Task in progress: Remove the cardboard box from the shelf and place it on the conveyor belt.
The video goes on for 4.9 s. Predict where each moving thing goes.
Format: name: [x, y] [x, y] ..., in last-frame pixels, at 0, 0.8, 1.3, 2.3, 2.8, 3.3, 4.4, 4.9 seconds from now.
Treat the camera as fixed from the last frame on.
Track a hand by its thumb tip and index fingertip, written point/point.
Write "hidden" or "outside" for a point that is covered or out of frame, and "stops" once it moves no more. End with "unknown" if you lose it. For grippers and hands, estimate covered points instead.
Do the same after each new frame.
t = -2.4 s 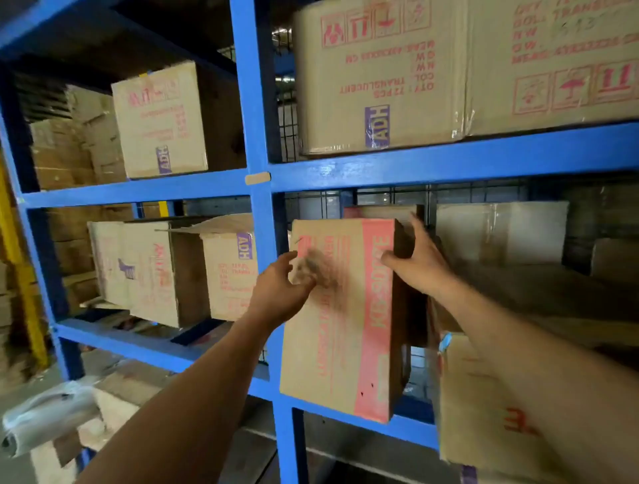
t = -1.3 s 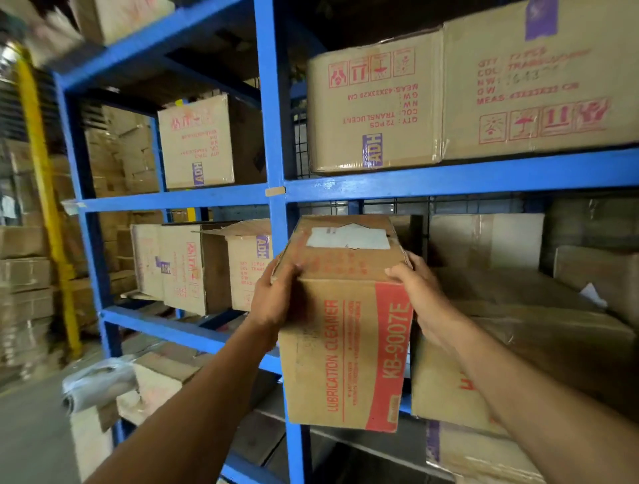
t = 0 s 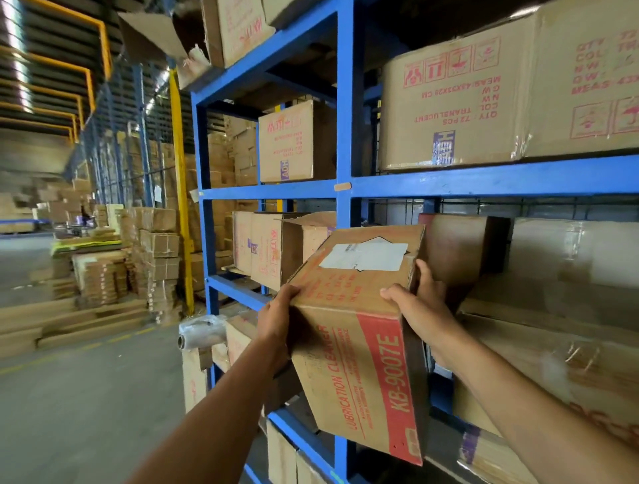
right hand: [379, 287]/[415, 258] outside unknown

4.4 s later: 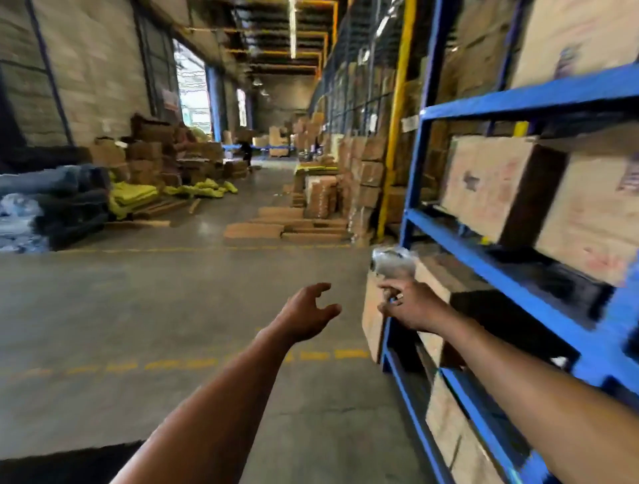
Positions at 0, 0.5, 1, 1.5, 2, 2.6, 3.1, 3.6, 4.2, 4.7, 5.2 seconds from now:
left hand: [341, 308]/[329, 286] outside outside outside outside outside/[28, 463] outside outside unknown
right hand: [378, 309]/[375, 287] outside unknown

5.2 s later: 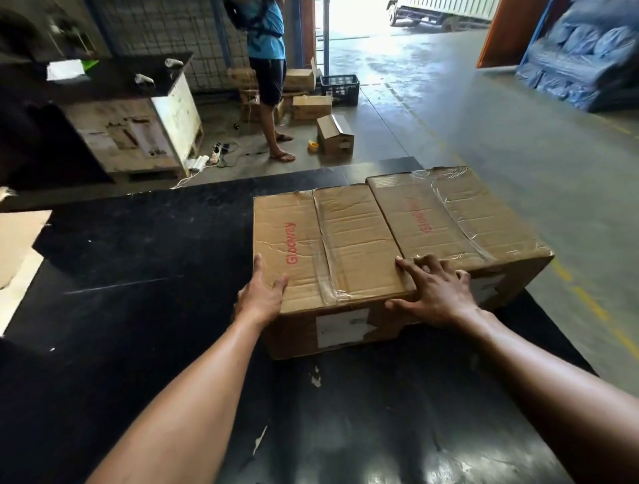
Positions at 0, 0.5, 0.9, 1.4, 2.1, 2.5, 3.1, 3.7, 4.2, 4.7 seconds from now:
brown carton with red lubrication cleaner print: [329, 267] [342, 268] [327, 287] stops
left hand: [285, 272]/[255, 252] [301, 275]/[268, 251] [370, 290]/[344, 244] unknown
right hand: [386, 302]/[399, 254] [436, 296]/[424, 267] [480, 345]/[481, 293] unknown

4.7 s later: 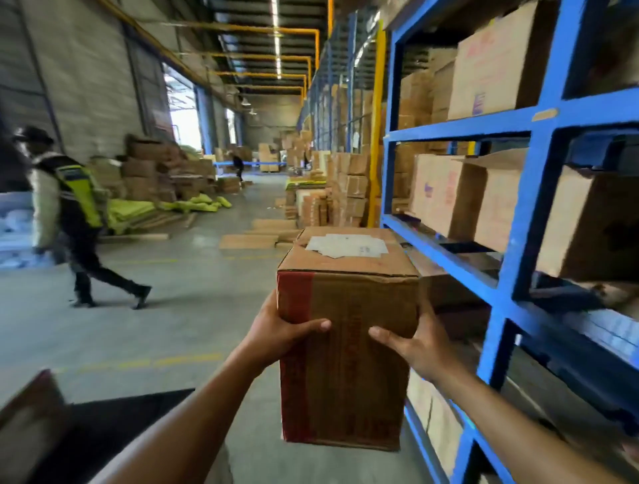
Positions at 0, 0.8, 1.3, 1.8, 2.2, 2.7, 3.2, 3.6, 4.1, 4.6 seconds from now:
brown carton with red stripe and patched labels: [345, 339] [111, 400] [113, 418] [103, 414] [143, 458] outside hidden hidden hidden hidden
left hand: [332, 326]/[309, 290] [75, 403]/[27, 399] [105, 425]/[84, 425] [15, 450]/outside [43, 483]/outside outside unknown
right hand: [366, 333]/[395, 283] [164, 394]/[186, 369] [145, 374]/[170, 370] [170, 364]/[168, 347] [187, 388]/[202, 385] [25, 414]/[36, 384] unknown

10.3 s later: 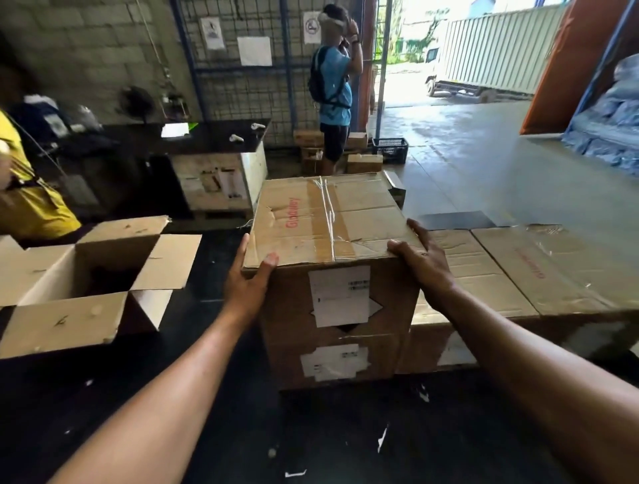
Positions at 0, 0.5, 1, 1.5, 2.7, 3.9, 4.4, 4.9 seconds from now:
brown carton with red stripe and brown tape: [332, 254] [326, 255] [311, 245] hidden hidden hidden hidden hidden
left hand: [273, 254]/[247, 236] [279, 248]/[250, 228] [542, 265]/[508, 203] unknown
right hand: [386, 241]/[403, 217] [392, 239]/[412, 220] outside unknown

